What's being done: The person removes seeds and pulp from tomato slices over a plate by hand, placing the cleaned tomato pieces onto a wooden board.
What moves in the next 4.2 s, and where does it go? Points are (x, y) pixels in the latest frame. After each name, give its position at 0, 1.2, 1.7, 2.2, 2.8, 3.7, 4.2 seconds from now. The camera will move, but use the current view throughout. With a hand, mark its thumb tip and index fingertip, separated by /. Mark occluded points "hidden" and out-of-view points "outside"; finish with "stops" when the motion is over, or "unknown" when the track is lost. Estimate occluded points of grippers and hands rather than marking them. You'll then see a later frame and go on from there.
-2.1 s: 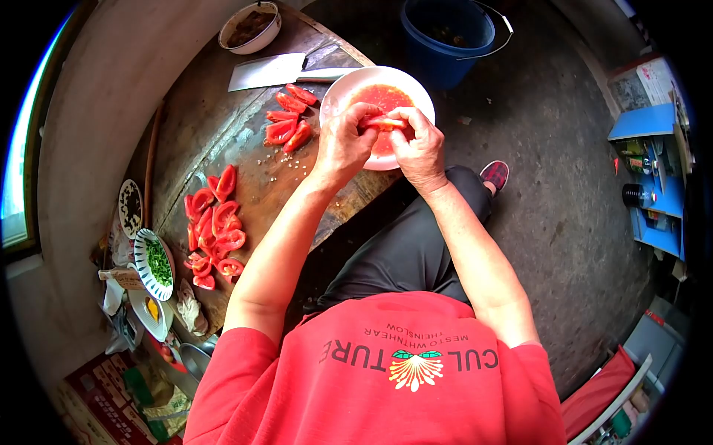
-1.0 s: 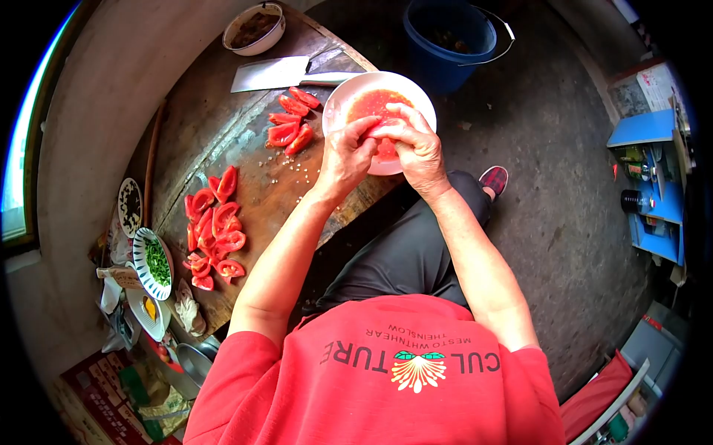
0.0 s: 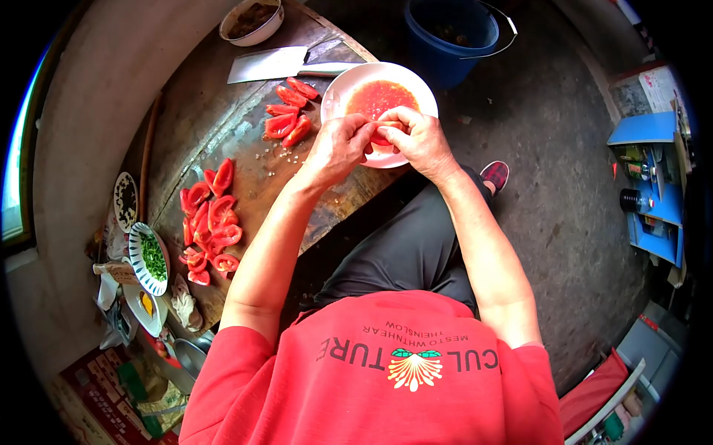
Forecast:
tomato wedge: (381, 128) (354, 125) (232, 146) (233, 162) stops
tomato wedge: (280, 125) (280, 125) (280, 125) (286, 123) (380, 116) (378, 115) (374, 116)
left hand: (375, 125)/(376, 130) (337, 129)/(344, 133) (228, 155)/(220, 148) (279, 129)/(271, 120) (368, 133)/(367, 110) (374, 123)/(375, 106) (365, 120)/(369, 106)
right hand: (381, 129)/(382, 123) (383, 128)/(382, 119) (383, 169)/(381, 162) (382, 163)/(381, 157) (392, 122)/(384, 99) (401, 128)/(389, 99) (392, 126)/(382, 106)

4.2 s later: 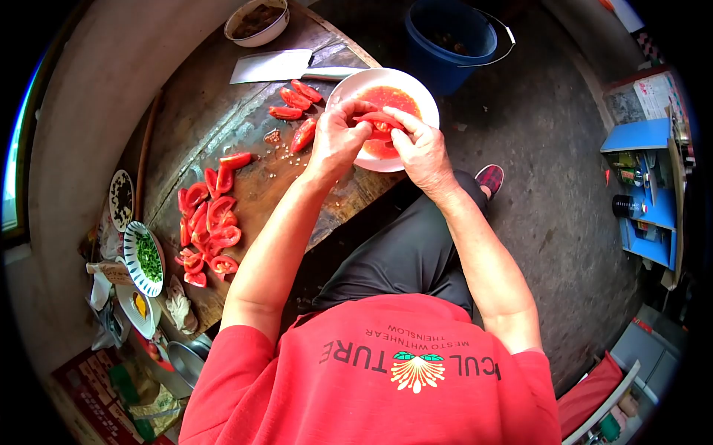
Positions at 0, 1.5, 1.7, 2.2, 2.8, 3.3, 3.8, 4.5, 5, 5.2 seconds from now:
tomato wedge: (379, 120) (320, 128) (259, 148) (229, 148) stops
tomato wedge: (303, 135) (303, 135) (303, 135) (303, 135) (303, 135) (319, 131) (363, 120) (383, 122) stops
left hand: (370, 124)/(373, 111) (314, 132)/(325, 130) (253, 156)/(259, 155) (282, 160)/(265, 134) (307, 164)/(303, 150) (319, 134)/(312, 124) (357, 122)/(355, 115) (379, 116)/(381, 118) stops
right hand: (396, 131)/(386, 111) (388, 160)/(381, 148) (371, 193)/(364, 183) (374, 185)/(367, 176) (378, 184)/(371, 175) (379, 182)/(373, 171) (375, 121)/(370, 111) (389, 122)/(391, 118) (385, 124)/(382, 119) (388, 125)/(384, 117)

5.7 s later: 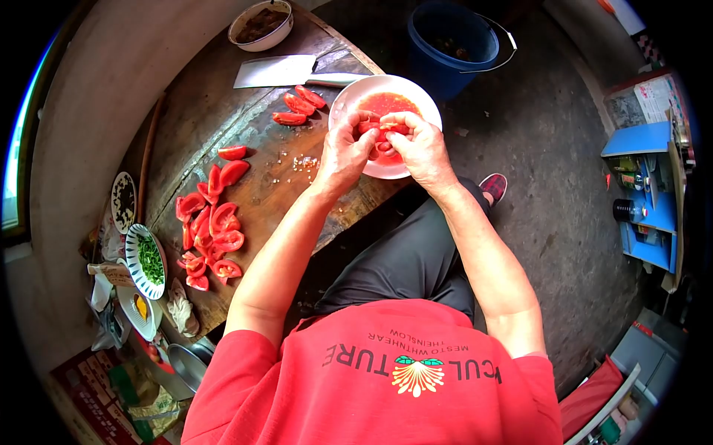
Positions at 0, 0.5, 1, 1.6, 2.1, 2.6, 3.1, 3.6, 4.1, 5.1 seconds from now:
tomato wedge: (382, 129) (382, 134) (358, 144) (181, 223) hidden hidden hidden hidden hidden hidden
tomato wedge: (289, 118) (289, 118) (289, 118) (289, 118) (291, 119) (380, 120) (385, 126) stops
left hand: (376, 133)/(375, 119) (376, 130)/(374, 119) (373, 136)/(372, 130) (202, 201)/(194, 193) (279, 124)/(276, 119) (362, 127)/(361, 116) (371, 130)/(375, 120) (371, 135)/(376, 122) (374, 127)/(372, 126) (376, 128)/(382, 112)
right hand: (390, 132)/(382, 126) (392, 133)/(385, 122) (401, 133)/(389, 127) (371, 199)/(359, 190) (380, 193)/(371, 182) (386, 127)/(381, 119) (390, 131)/(384, 123) (387, 133)/(383, 122) (387, 129)/(381, 122) (389, 131)/(386, 119)

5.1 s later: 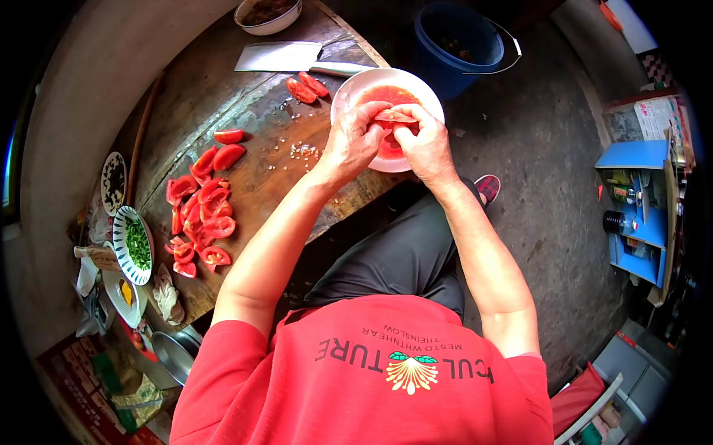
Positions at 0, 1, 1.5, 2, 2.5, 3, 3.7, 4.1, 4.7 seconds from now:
tomato wedge: (392, 117) (392, 113) (370, 115) (244, 110) (227, 108) stops
tomato wedge: (301, 90) (301, 90) (301, 90) (301, 90) (306, 97) (388, 118) (396, 121) stops
left hand: (381, 120)/(388, 104) (383, 118)/(383, 107) (369, 118)/(366, 93) (239, 112)/(235, 101) (292, 103)/(290, 95) (378, 123)/(376, 114) (389, 121)/(385, 120) (389, 116)/(390, 112) (396, 115)/(397, 114)
right hand: (393, 124)/(391, 112) (404, 119)/(400, 108) (404, 116)/(400, 105) (388, 157)/(384, 143) (393, 147)/(387, 135) (394, 122)/(392, 115) (397, 127)/(395, 121) (397, 116)/(396, 119) (406, 111)/(401, 114)

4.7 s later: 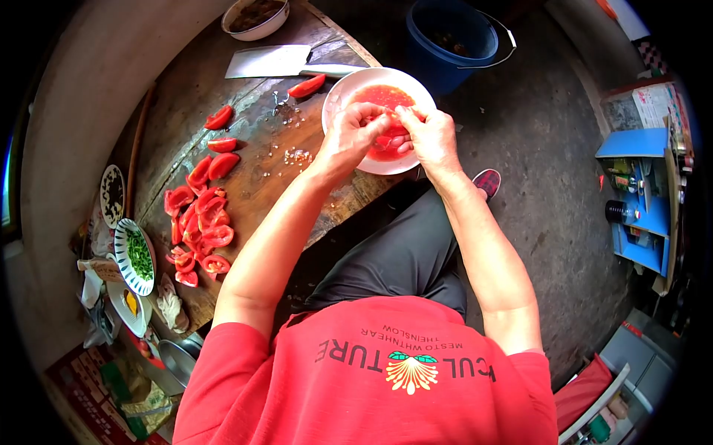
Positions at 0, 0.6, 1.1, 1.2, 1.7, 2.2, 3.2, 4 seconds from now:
tomato wedge: (387, 120) (387, 120) (387, 125) (389, 121) (388, 118) (382, 115) (225, 126) (233, 124)
tomato wedge: (306, 87) (306, 87) (306, 87) (306, 87) (306, 87) (306, 87) (306, 87) (384, 119)
left hand: (388, 116)/(389, 115) (378, 128)/(379, 121) (375, 133)/(381, 119) (377, 131)/(380, 115) (381, 124)/(382, 118) (379, 109)/(372, 99) (274, 100)/(263, 84) (379, 126)/(380, 116)
right hand: (398, 111)/(393, 115) (388, 126)/(387, 121) (393, 127)/(393, 121) (398, 126)/(393, 119) (397, 123)/(396, 117) (390, 112)/(388, 113) (390, 150)/(385, 138) (395, 122)/(392, 117)

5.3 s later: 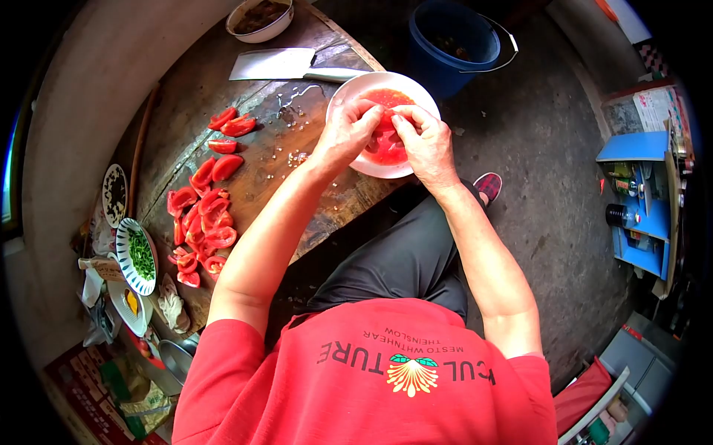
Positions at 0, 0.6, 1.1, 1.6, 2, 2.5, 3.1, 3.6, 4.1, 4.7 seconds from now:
tomato wedge: (387, 118) (385, 114) (389, 108) (376, 114) (377, 124) (337, 121) (330, 133) (286, 129) (227, 119) (244, 119)
left hand: (386, 112)/(386, 111) (385, 118)/(385, 106) (373, 114)/(388, 97) (366, 120)/(374, 115) (365, 127)/(369, 115) (325, 132)/(339, 130) (322, 141)/(336, 139) (270, 133)/(274, 126) (232, 131)/(228, 120) (237, 121)/(235, 120)
right hand: (395, 117)/(392, 113) (393, 122)/(390, 112) (403, 120)/(394, 104) (392, 117)/(390, 104) (377, 126)/(380, 114) (389, 133)/(388, 124) (337, 162)/(334, 150) (391, 150)/(390, 144) (383, 158)/(379, 152) (390, 173)/(387, 167)

